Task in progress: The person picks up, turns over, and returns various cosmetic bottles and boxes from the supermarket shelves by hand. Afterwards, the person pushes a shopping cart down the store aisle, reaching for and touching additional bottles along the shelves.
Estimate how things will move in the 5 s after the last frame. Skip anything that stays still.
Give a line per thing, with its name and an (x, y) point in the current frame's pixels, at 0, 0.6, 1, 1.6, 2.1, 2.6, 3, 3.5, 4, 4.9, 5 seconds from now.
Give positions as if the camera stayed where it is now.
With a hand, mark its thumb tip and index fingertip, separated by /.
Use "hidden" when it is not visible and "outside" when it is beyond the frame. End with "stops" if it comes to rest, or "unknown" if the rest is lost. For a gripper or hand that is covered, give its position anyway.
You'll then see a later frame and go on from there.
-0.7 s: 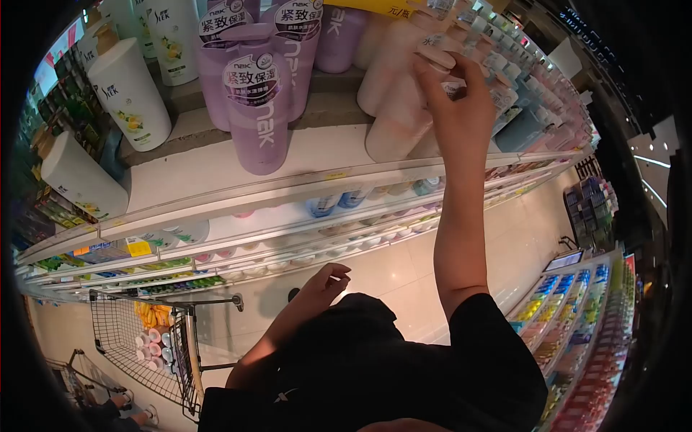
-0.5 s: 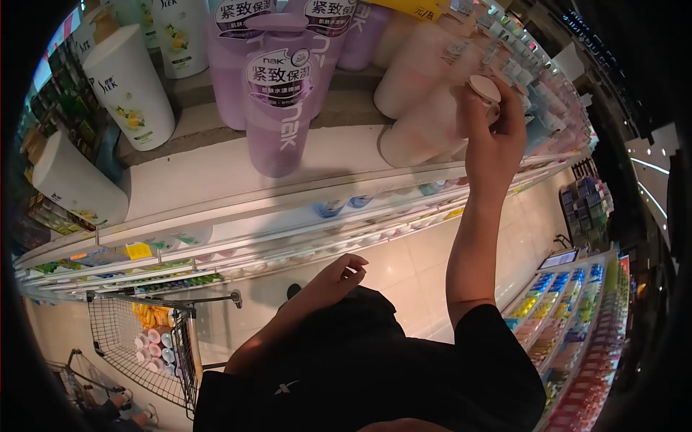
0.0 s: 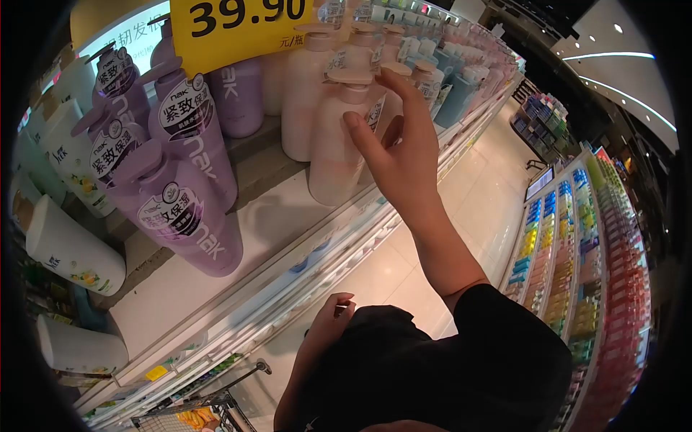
light blue pump bottle with yellow-green tag: hidden (422, 109) (422, 109) (422, 109) (422, 109) (422, 109) (427, 105) (452, 99) (439, 109) (468, 130) (468, 130)
left hand: (355, 308)/(352, 298) (375, 268)/(371, 263) (422, 227)/(416, 222) (435, 211)/(430, 207) (434, 212)/(427, 207) (431, 215)/(424, 212) (430, 225)/(423, 220) (439, 222)/(432, 216) (440, 233)/(434, 227) (411, 317)/(402, 312) (385, 356)/(376, 350)
right hand: (351, 119)/(384, 74) (466, 119)/(469, 110) (470, 79)/(480, 68) (467, 93)/(481, 76) (461, 82)/(476, 68) (447, 116)/(445, 88) (429, 113)/(426, 80) (465, 94)/(448, 78) (427, 120)/(430, 87) (409, 245)/(403, 248) (377, 306)/(370, 310)

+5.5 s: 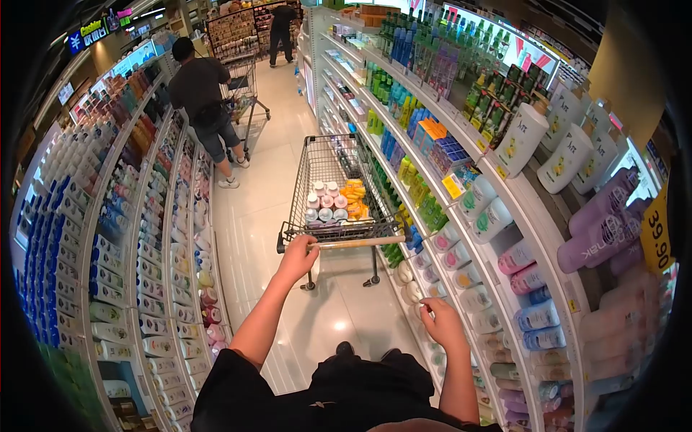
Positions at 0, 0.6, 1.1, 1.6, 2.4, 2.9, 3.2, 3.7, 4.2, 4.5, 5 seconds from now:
wire shopping cart with products: (336, 198) (336, 202) (330, 206) (324, 198) (325, 191) (322, 186) stops
clear purple spray bottle: hidden hidden (450, 75) (450, 75) (450, 75) (453, 71) (453, 73) (462, 58) (452, 76) (451, 75) (447, 79)
left hand: (317, 249)/(314, 242) (304, 239)/(299, 245) (305, 242)/(298, 250) (303, 234)/(297, 243) (310, 227)/(308, 232) (313, 216)/(311, 223) (310, 219)/(311, 223) (310, 220)/(311, 224) (309, 217)/(308, 220) (309, 216)/(308, 220) (310, 217)/(304, 225)
right hand: (423, 309)/(423, 303) (399, 236)/(400, 235) (401, 231)/(403, 233) (395, 217)/(397, 218) (439, 62)/(466, 56) (443, 63)/(469, 60) (446, 66)/(464, 63) (455, 48)/(476, 46) (447, 66)/(464, 63) (446, 68)/(464, 65) (368, 180)/(370, 184)

